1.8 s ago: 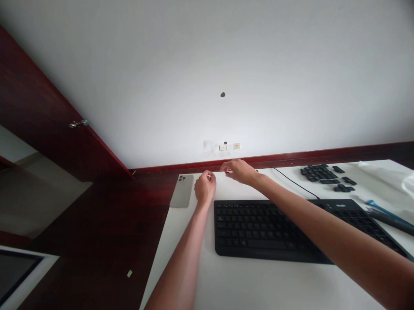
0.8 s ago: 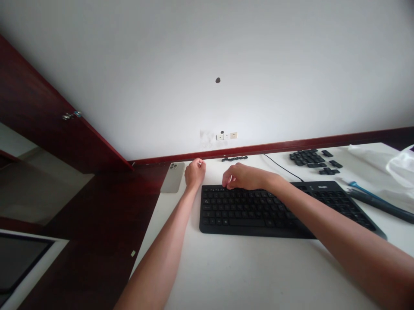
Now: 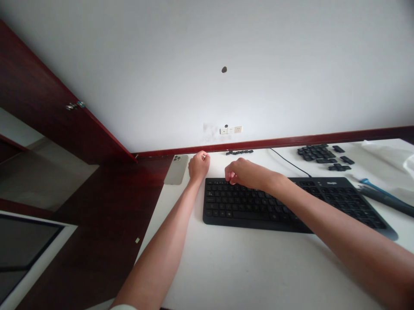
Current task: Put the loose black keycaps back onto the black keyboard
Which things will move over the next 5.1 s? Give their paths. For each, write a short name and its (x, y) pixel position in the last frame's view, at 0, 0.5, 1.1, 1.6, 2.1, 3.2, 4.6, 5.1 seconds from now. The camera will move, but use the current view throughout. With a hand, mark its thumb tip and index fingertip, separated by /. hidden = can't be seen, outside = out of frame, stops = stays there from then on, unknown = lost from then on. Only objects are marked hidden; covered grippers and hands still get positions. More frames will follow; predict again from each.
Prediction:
small black keycap: (227, 154) (227, 154) (227, 154) (227, 154) (227, 154) (228, 153) (233, 170) (234, 168)
right hand: (236, 179)/(230, 183) (235, 181)/(230, 185) (232, 184)/(228, 178) (232, 186)/(230, 181) (232, 187)/(229, 180) (236, 165)/(225, 150) (236, 169)/(234, 167) (237, 166)/(235, 166)

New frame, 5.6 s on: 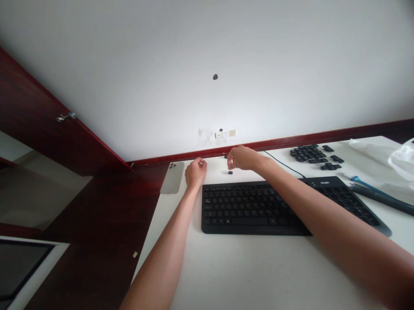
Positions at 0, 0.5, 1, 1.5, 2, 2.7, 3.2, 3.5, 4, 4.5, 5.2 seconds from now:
small black keycap: (230, 173) (230, 173) (232, 172) (233, 173) (233, 175) (235, 184) (235, 188) stops
right hand: (232, 168)/(230, 168) (233, 171)/(229, 173) (236, 167)/(231, 172) (238, 169)/(233, 172) (237, 176)/(234, 176) (239, 182)/(235, 182) (237, 188)/(234, 189) (236, 187)/(234, 189) (235, 188)/(234, 189) (235, 192)/(233, 189) (235, 192)/(233, 186)

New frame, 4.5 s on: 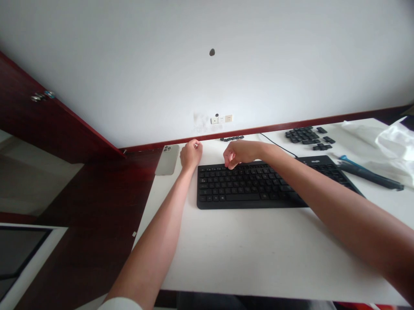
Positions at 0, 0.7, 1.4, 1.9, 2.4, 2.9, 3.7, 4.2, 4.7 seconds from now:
right hand: (229, 171)/(228, 169) (230, 172)/(227, 167) (231, 170)/(229, 166) (228, 166)/(224, 161) (218, 167)/(214, 164) (213, 166)/(210, 170) (221, 166)/(213, 171) (224, 164)/(213, 169) (227, 147)/(219, 138)

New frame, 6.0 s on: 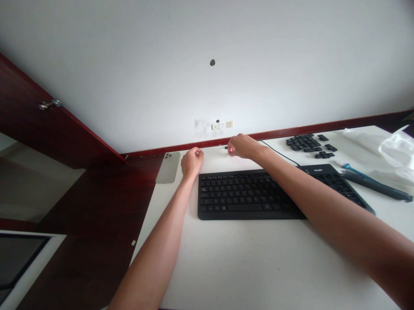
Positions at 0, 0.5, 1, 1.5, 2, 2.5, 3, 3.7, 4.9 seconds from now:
small black keycap: (230, 153) (231, 155) (248, 170) (237, 177) stops
right hand: (233, 153)/(230, 155) (234, 154)/(230, 155) (252, 169)/(244, 168) (240, 174)/(235, 175) (242, 174)/(235, 176) (241, 175)/(234, 176) (244, 178)/(239, 182) (241, 174)/(236, 179) (242, 175)/(235, 179)

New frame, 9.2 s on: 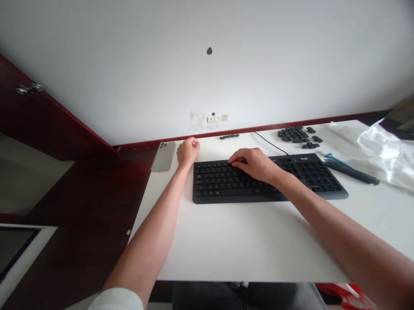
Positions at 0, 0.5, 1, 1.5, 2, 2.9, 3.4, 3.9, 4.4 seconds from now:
left hand: (197, 144)/(198, 146) (197, 144)/(198, 146) (196, 144)/(198, 146) (196, 144)/(198, 146) (196, 144)/(198, 146) (197, 144)/(198, 146) (198, 144)/(198, 146) (198, 144)/(199, 146) (218, 143)/(217, 135)
right hand: (236, 163)/(229, 164) (235, 162)/(230, 166) (234, 164)/(229, 168) (235, 163)/(230, 165) (233, 163)/(229, 165) (237, 164)/(231, 167) (236, 163)/(229, 169) (206, 244)/(207, 246) (207, 239)/(204, 242)

